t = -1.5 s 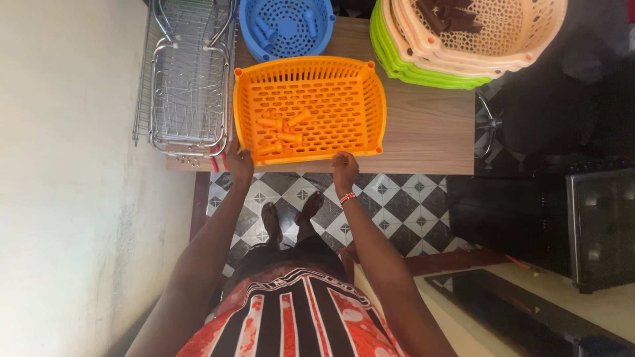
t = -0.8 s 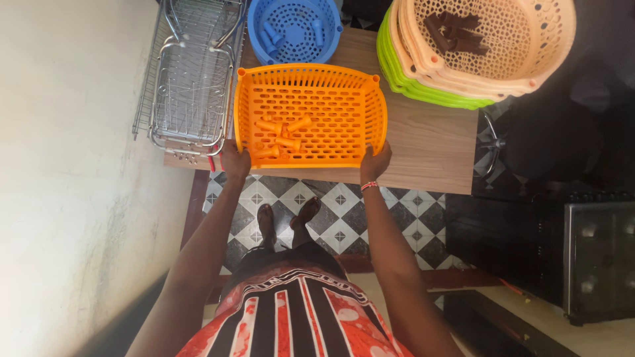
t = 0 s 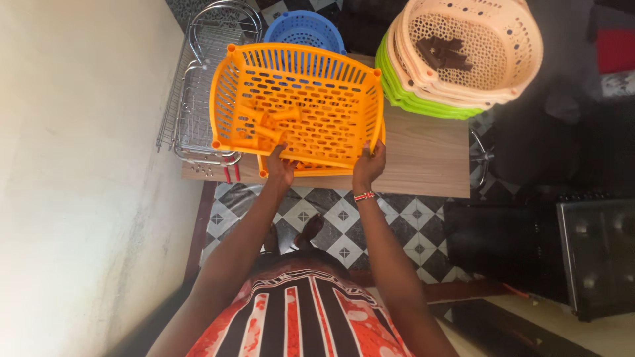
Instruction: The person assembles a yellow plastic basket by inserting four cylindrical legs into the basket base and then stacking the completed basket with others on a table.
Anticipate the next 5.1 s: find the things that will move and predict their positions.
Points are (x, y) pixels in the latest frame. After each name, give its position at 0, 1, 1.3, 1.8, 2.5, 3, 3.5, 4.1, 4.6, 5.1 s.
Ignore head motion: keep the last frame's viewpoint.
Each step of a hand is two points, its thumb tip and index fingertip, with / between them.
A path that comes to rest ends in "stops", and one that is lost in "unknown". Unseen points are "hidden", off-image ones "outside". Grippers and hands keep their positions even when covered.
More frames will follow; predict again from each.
orange plastic basket: (296, 107) (307, 139) (303, 114) (287, 52) (291, 42) (308, 47) (302, 53) (317, 104) (353, 132) (304, 106)
short orange plastic leg: hidden (315, 117) (333, 113) (397, 163) (381, 138) (389, 147) (385, 150) (371, 192) (361, 195) (351, 198)
short orange plastic leg: hidden hidden hidden hidden hidden hidden hidden hidden (316, 105) (446, 118)
left hand: (285, 145)/(282, 140) (282, 169)/(284, 159) (282, 154)/(283, 143) (265, 96)/(266, 86) (269, 91)/(274, 83) (280, 90)/(285, 84) (276, 97)/(281, 92) (296, 136)/(286, 121) (317, 161)/(310, 148) (277, 136)/(277, 126)
right hand: (368, 143)/(374, 139) (312, 134)/(322, 112) (323, 127)/(344, 112) (417, 167)/(413, 162) (392, 140)/(389, 137) (391, 140)/(382, 144) (395, 146)/(378, 157) (398, 118)/(393, 115) (320, 129)/(310, 107) (462, 123)/(457, 115)

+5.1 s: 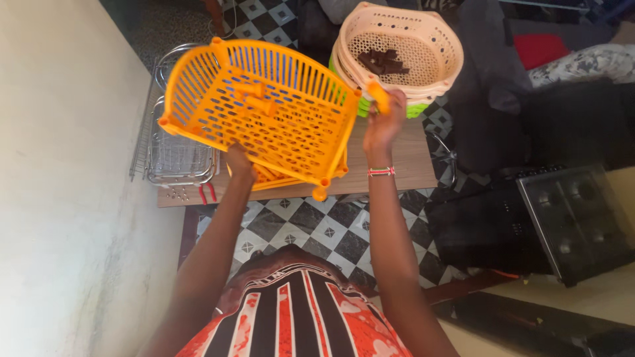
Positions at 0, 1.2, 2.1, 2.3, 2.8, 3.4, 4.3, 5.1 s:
orange plastic basket: (263, 114) (274, 116) (278, 125) (277, 126) (272, 129) (293, 135) (289, 134) (292, 119)
short orange plastic leg: (320, 192) (313, 204) (310, 214) (310, 216) (307, 217) (334, 213) (268, 225) hidden
short orange plastic leg: (379, 97) (367, 121) (368, 135) (367, 137) (365, 145) hidden hidden hidden
short orange plastic leg: hidden hidden hidden hidden hidden hidden (291, 147) (258, 134)
left hand: (242, 143)/(241, 135) (241, 144)/(244, 135) (242, 147)/(246, 140) (242, 151)/(245, 142) (242, 151)/(245, 142) (275, 166)/(269, 158) (250, 144)/(253, 138) (294, 160)/(301, 160)
right hand: (393, 98)/(388, 93) (382, 127)/(364, 125) (374, 128)/(362, 133) (377, 123)/(356, 129) (369, 129)/(361, 128) (320, 115)/(320, 113) (341, 106)/(345, 99) (326, 142)/(326, 137)

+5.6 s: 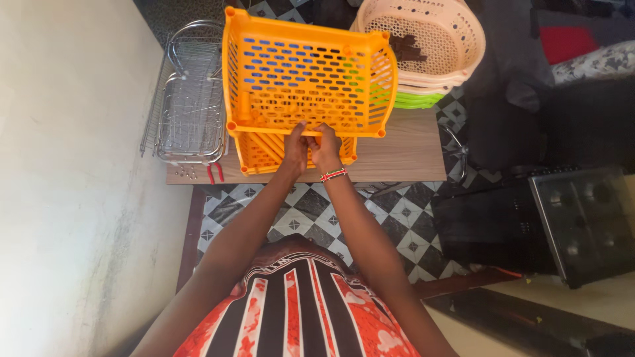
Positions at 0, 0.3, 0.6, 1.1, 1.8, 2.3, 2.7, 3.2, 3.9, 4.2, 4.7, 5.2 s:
orange plastic basket: (308, 77) (295, 62) (281, 65) (272, 73) (283, 88) (297, 96) (293, 84) (292, 61) (286, 54) (290, 61) (286, 65) (284, 73)
short orange plastic leg: hidden (227, 121) (219, 123) (212, 135) (218, 133) (214, 103) (212, 61) (213, 64) (202, 62) (209, 62) (209, 74) (213, 68)
short orange plastic leg: hidden (334, 146) (364, 141) (352, 129) (360, 135) (350, 135) (340, 136) (329, 137) (325, 138) (319, 144) (319, 145) (301, 155)
short orange plastic leg: (244, 105) (252, 94) (239, 96) (217, 104) (227, 103) (232, 90) (253, 62) (264, 58) (225, 41) (229, 43) (230, 55) (238, 49)
left hand: (303, 121)/(304, 121) (285, 107)/(291, 106) (268, 104)/(271, 106) (259, 109)/(267, 109) (258, 111)/(274, 103) (266, 116)/(273, 114) (300, 119)/(269, 118) (288, 90)/(282, 78) (298, 94)/(267, 89) (295, 100)/(266, 89) (292, 104)/(265, 95) (279, 116)/(272, 102)
right hand: (318, 124)/(319, 122) (344, 136)/(340, 131) (353, 142)/(361, 131) (343, 135)/(355, 127) (367, 133)/(365, 124) (365, 131)/(364, 123) (347, 134)/(350, 120) (346, 137)/(336, 134) (335, 133)/(319, 142) (327, 139)/(309, 146) (327, 140)/(312, 151) (333, 144)/(324, 144)

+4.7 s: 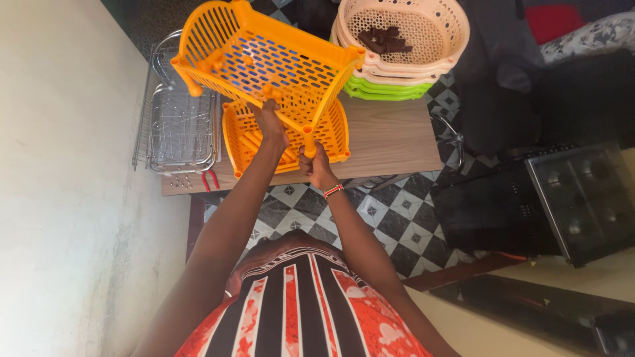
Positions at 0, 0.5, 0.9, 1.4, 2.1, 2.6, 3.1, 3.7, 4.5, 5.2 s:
orange plastic basket: (268, 67) (267, 75) (291, 106) (333, 149) (300, 112) (275, 96) (270, 95) (284, 97) (279, 100) (292, 109)
short orange plastic leg: (310, 145) (292, 157) (275, 191) (271, 193) (265, 196) (265, 178) (266, 179) (273, 180) (270, 186) (295, 193)
short orange plastic leg: (210, 62) (219, 56) (260, 61) (333, 88) (375, 106) (353, 141) (347, 130) (360, 132) (350, 148) (365, 149)
left hand: (277, 106)/(251, 99) (266, 119)/(258, 106) (271, 150)/(268, 129) (283, 174)/(295, 152) (264, 153)/(273, 142) (241, 124)/(252, 111) (242, 129)/(252, 114) (252, 131)/(261, 119) (257, 140)/(258, 125) (284, 151)/(270, 131)
right hand: (317, 139)/(303, 151) (324, 143)/(315, 144) (337, 106)/(334, 104) (330, 108)/(327, 84) (385, 98)/(388, 95) (360, 135)/(353, 136) (356, 133)/(347, 128) (374, 129)/(351, 139) (361, 131)/(354, 133) (370, 147)/(366, 145)

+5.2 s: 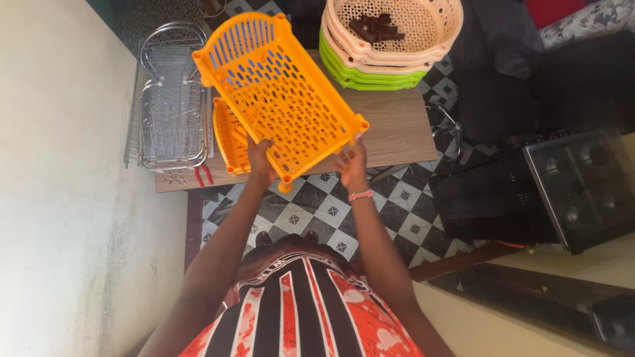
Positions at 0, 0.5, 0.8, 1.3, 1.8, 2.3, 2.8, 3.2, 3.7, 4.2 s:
orange plastic basket: (278, 99) (297, 102) (330, 99) (405, 117) (425, 118) (398, 112) (388, 115) (392, 113) (391, 116) (388, 116)
short orange plastic leg: (285, 185) (318, 188) hidden hidden hidden hidden hidden hidden hidden hidden
left hand: (271, 143)/(257, 122) (305, 153)/(281, 134) (312, 152)/(302, 125) (357, 132)/(359, 120) (364, 108)/(354, 93) (349, 128)/(345, 114) (342, 134)/(336, 124) (345, 122)/(336, 111) (346, 121)/(341, 102) (351, 122)/(345, 117)
right hand: (359, 136)/(357, 135) (369, 148)/(380, 144) (424, 131)/(426, 125) (438, 144)/(434, 137) (434, 151)/(435, 144) (402, 135)/(400, 131) (403, 146)/(399, 147) (447, 110)/(451, 106) (440, 109)/(445, 98) (439, 111)/(445, 103)

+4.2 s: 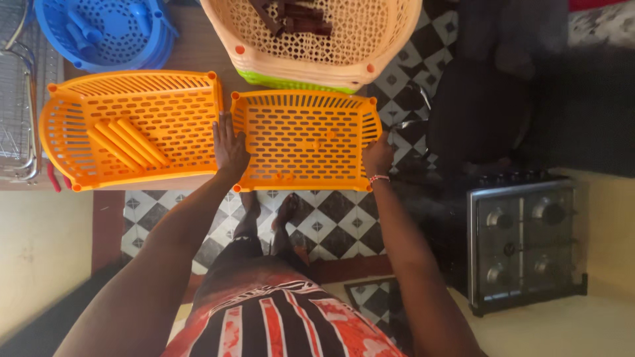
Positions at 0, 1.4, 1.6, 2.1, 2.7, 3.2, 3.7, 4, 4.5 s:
bunch of long orange rods: (128, 144) (128, 144) (128, 144) (128, 139) (127, 134) (120, 137) (199, 141) (247, 146) (288, 126)
long orange rod: hidden hidden hidden hidden (152, 133) (149, 133) (250, 144) (314, 154) (345, 144)
left hand: (247, 147)/(242, 138) (141, 183)/(135, 172) (125, 171)/(118, 158) (135, 146)/(129, 144) (139, 146)/(135, 144) (138, 145)/(135, 138) (217, 152)/(215, 145) (268, 162)/(265, 153) (309, 138)/(305, 136)
right hand: (374, 143)/(383, 136) (193, 165)/(190, 160) (166, 164)/(164, 158) (140, 149)/(144, 136) (150, 147)/(154, 140) (147, 147)/(148, 138) (240, 144)/(243, 140) (308, 153)/(307, 148) (347, 140)/(354, 136)

